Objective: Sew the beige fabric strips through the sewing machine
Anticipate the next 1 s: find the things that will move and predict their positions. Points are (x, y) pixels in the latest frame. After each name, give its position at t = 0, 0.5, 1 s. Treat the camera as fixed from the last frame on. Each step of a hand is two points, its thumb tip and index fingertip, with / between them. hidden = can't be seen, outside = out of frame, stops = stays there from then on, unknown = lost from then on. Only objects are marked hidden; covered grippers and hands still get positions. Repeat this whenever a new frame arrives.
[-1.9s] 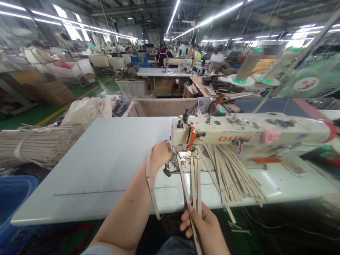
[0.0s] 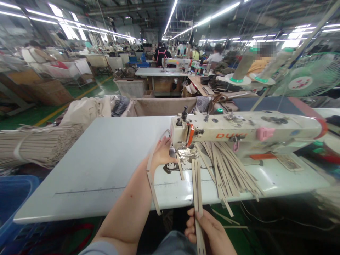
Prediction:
left hand: (177, 161)/(176, 140) (177, 161)/(175, 140) (172, 151)/(171, 139)

